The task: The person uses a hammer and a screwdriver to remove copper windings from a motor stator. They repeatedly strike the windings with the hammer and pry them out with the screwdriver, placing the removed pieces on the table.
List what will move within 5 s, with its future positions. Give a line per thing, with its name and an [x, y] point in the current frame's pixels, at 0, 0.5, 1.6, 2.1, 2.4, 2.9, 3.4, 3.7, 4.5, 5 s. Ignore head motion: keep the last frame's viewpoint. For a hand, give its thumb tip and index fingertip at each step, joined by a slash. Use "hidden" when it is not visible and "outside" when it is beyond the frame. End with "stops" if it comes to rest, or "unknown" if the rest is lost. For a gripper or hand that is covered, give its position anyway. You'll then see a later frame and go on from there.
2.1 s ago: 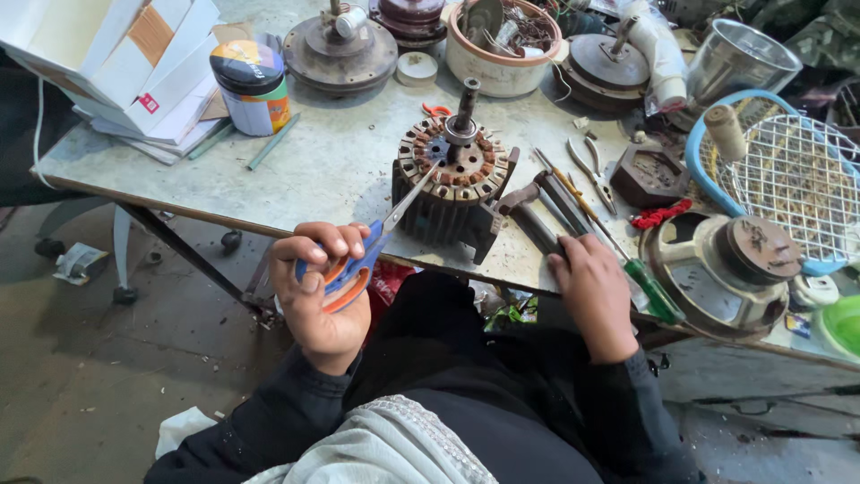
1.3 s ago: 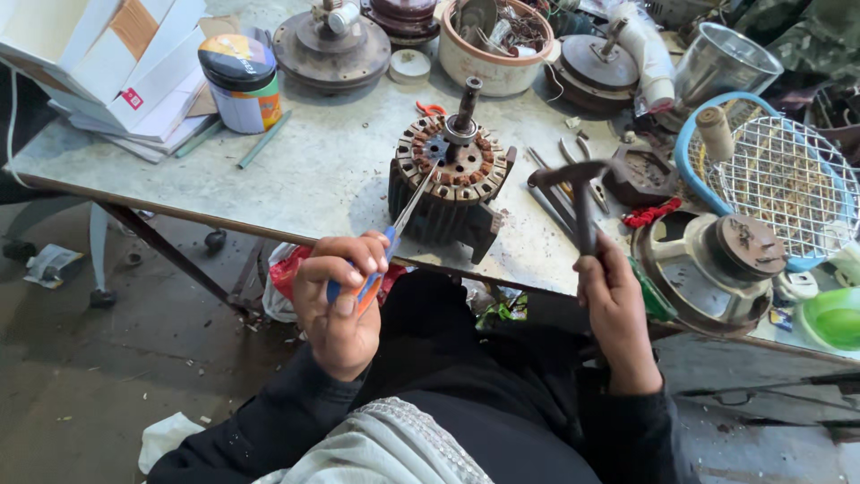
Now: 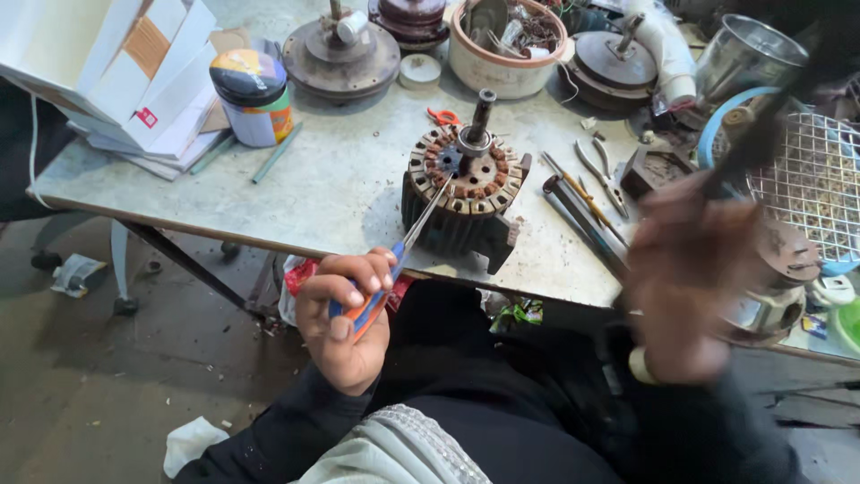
blue and orange scissors: [396, 255] [388, 254] [380, 247] [380, 248] [378, 249] [378, 253] [370, 252] [378, 252] [378, 263] [259, 270]
metal hammer: [759, 134] [523, 213] [685, 112] [734, 117] [534, 153] [537, 181] [558, 224] [547, 238] [587, 257] [587, 257]
motor stator with copper windings and shaft: [465, 169] [465, 169] [465, 169] [465, 169] [465, 169] [465, 169] [465, 169] [465, 169] [495, 170] [508, 169]
left hand: [348, 321]/[353, 298] [333, 311]/[340, 291] [308, 306]/[328, 279] [309, 304]/[332, 274] [305, 312]/[329, 270] [359, 289]/[347, 247] [354, 301]/[358, 253] [369, 307]/[374, 256] [365, 332]/[375, 279] [235, 308]/[249, 269]
right hand: [596, 229]/[588, 209] [550, 240]/[544, 186] [655, 214]/[679, 144] [615, 201]/[684, 122] [553, 237]/[553, 173] [544, 250]/[547, 189] [565, 261]/[562, 216] [560, 262]/[555, 227] [453, 240]/[486, 163] [459, 218]/[486, 165]

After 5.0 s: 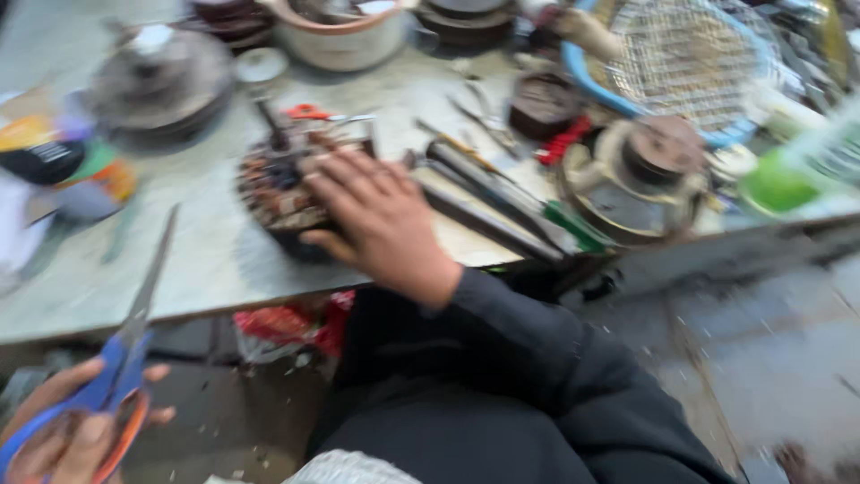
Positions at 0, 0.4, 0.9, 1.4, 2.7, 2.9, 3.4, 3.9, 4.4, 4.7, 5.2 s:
blue and orange scissors: [118, 360] [177, 314] [232, 276] [185, 276] [254, 312] [328, 328] [405, 317] [370, 336] [354, 307] [356, 304] [365, 313]
motor stator with copper windings and shaft: [296, 181] [310, 182] [317, 180] [310, 167] [263, 203] stops
left hand: [100, 413]/[104, 364] [195, 337]/[190, 311] [238, 318]/[236, 297] [191, 315]/[165, 293] [207, 356]/[216, 309] [252, 372]/[299, 323] [345, 368]/[367, 329] [344, 389]/[399, 321] [360, 388]/[330, 291] [408, 406]/[324, 303] [410, 454]/[369, 320]
right hand: [306, 236]/[310, 169] [315, 238]/[322, 181] [323, 243]/[324, 181] [368, 224]/[374, 155] [424, 254]/[433, 207] [411, 311]/[388, 257] [459, 275]/[438, 281] [422, 305]/[415, 262] [376, 373]/[379, 312] [383, 364]/[379, 312] [393, 362]/[387, 313]

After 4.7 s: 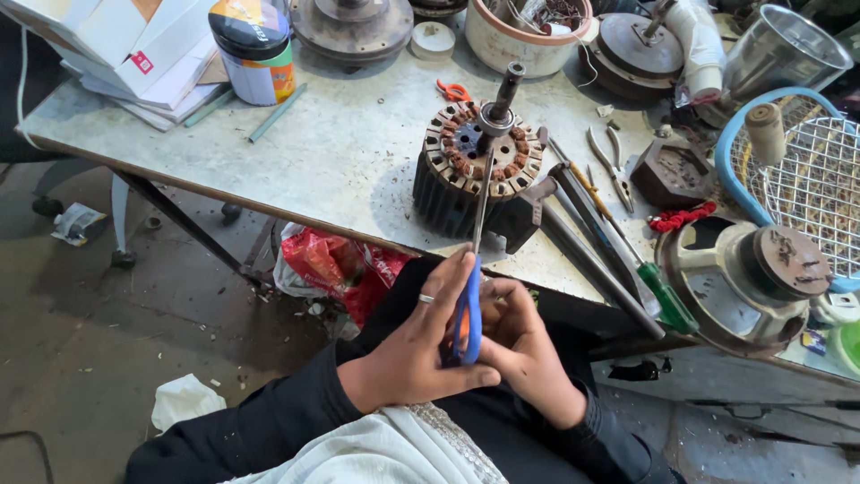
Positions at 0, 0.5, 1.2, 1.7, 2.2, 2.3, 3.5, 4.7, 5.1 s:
blue and orange scissors: [474, 273] [484, 284] [445, 252] [385, 225] [348, 243] [359, 252] [365, 233] [290, 225] [323, 230]
left hand: [494, 382]/[468, 258] [490, 425]/[502, 290] [429, 310]/[428, 258] [338, 260]/[337, 214] [311, 277]/[311, 249] [327, 288]/[319, 279] [337, 279]/[330, 268] [235, 278]/[232, 251] [269, 277]/[267, 247]
right hand: [468, 338]/[480, 290] [487, 338]/[490, 294] [535, 261]/[555, 229] [520, 243]/[543, 242] [481, 257]/[496, 248] [494, 252]/[503, 239] [516, 249]/[519, 240] [474, 167]/[459, 148] [487, 220]/[485, 199]

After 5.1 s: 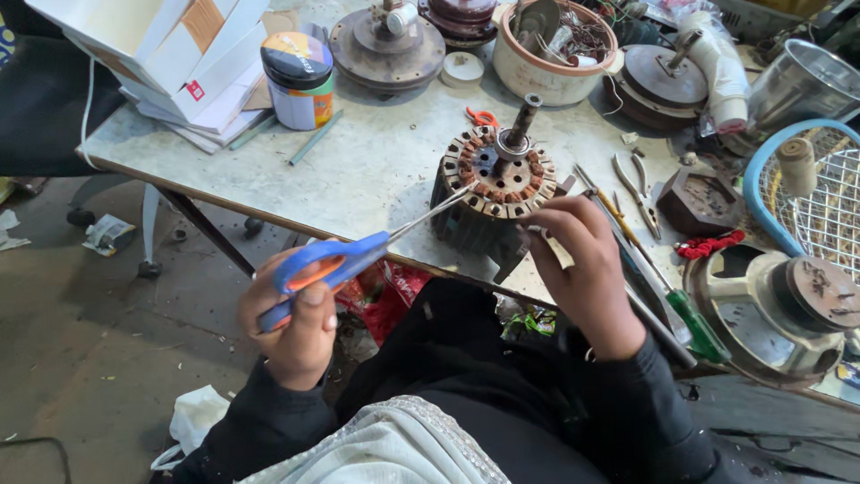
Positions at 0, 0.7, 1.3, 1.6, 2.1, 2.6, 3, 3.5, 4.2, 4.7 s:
blue and orange scissors: [365, 249] [413, 267] [445, 285] [419, 263] [422, 262] [433, 269] [429, 271] [427, 269] [436, 268] [436, 257]
left hand: [316, 292]/[313, 264] [384, 309]/[378, 304] [432, 351]/[439, 359] [397, 318]/[396, 339] [405, 309]/[401, 311] [419, 337]/[414, 329] [411, 329]/[405, 329] [408, 323]/[401, 322] [422, 321]/[420, 330] [408, 297]/[399, 297]
right hand: [517, 242]/[516, 222] [511, 263]/[511, 245] [511, 262]/[511, 244] [513, 262]/[513, 244] [511, 261]/[510, 243] [525, 193]/[547, 157] [497, 152]/[518, 136] [494, 152]/[518, 136] [496, 147]/[521, 126] [497, 170]/[521, 124]

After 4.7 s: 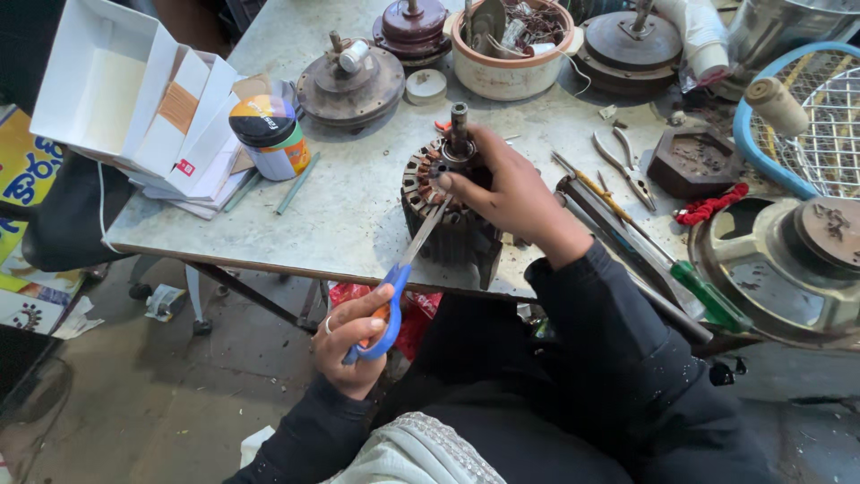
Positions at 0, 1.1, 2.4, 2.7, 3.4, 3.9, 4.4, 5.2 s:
blue and orange scissors: [400, 276] [350, 259] [340, 248] [339, 245] [343, 250] [346, 248] [334, 244] [332, 237]
motor stator with copper windings and shaft: [456, 180] [447, 190] [448, 185] [448, 184] [450, 186] [449, 183] [440, 187] [441, 195]
left hand: [380, 319]/[371, 320] [294, 286]/[302, 276] [382, 223]/[384, 207] [370, 237]/[382, 204] [355, 258]/[340, 217] [349, 249]/[340, 234] [333, 243]/[330, 228] [330, 236]/[327, 226]
right hand: [445, 181]/[462, 131] [423, 195]/[447, 144] [419, 191]/[452, 140] [419, 190]/[451, 137] [421, 189]/[457, 137] [427, 189]/[462, 136] [419, 184]/[454, 145] [422, 175]/[457, 147]

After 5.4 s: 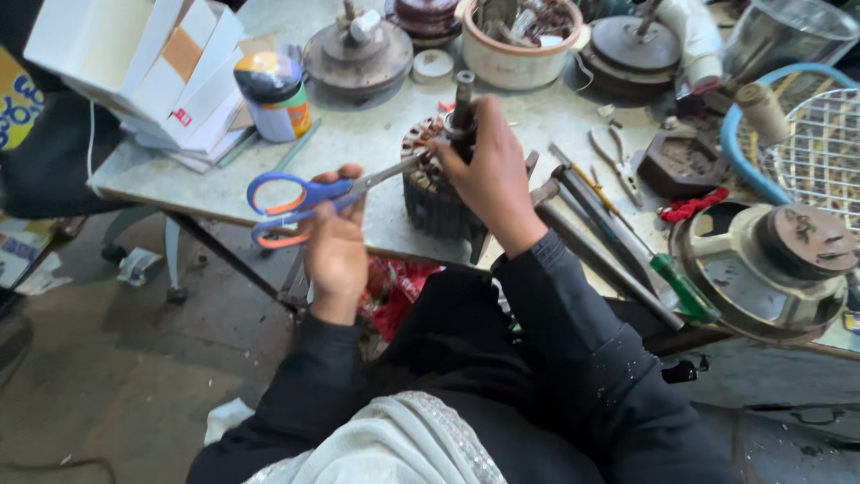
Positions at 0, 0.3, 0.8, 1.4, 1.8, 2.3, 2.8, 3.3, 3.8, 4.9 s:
blue and orange scissors: [339, 194] [341, 206] [364, 235] [365, 232] [370, 236] [384, 241] [387, 241] [388, 242] [385, 243] [380, 236]
metal hammer: [606, 257] [606, 257] [606, 257] [576, 237] [606, 193] [561, 162] [510, 181] [485, 187] [487, 188] [733, 85]
left hand: [322, 204]/[328, 170] [227, 242]/[268, 172] [312, 295]/[325, 247] [317, 320]/[336, 259] [337, 323]/[347, 261] [365, 328]/[379, 268] [361, 332]/[377, 274] [353, 328]/[374, 279] [342, 324]/[370, 278] [341, 322]/[382, 270]
right hand: [430, 142]/[469, 118] [430, 149]/[471, 120] [443, 151]/[459, 109] [573, 256]/[586, 230] [604, 235]/[615, 204] [539, 212]/[547, 163] [528, 213]/[527, 161] [500, 235]/[492, 176] [508, 224]/[494, 167] [597, 191]/[592, 134]

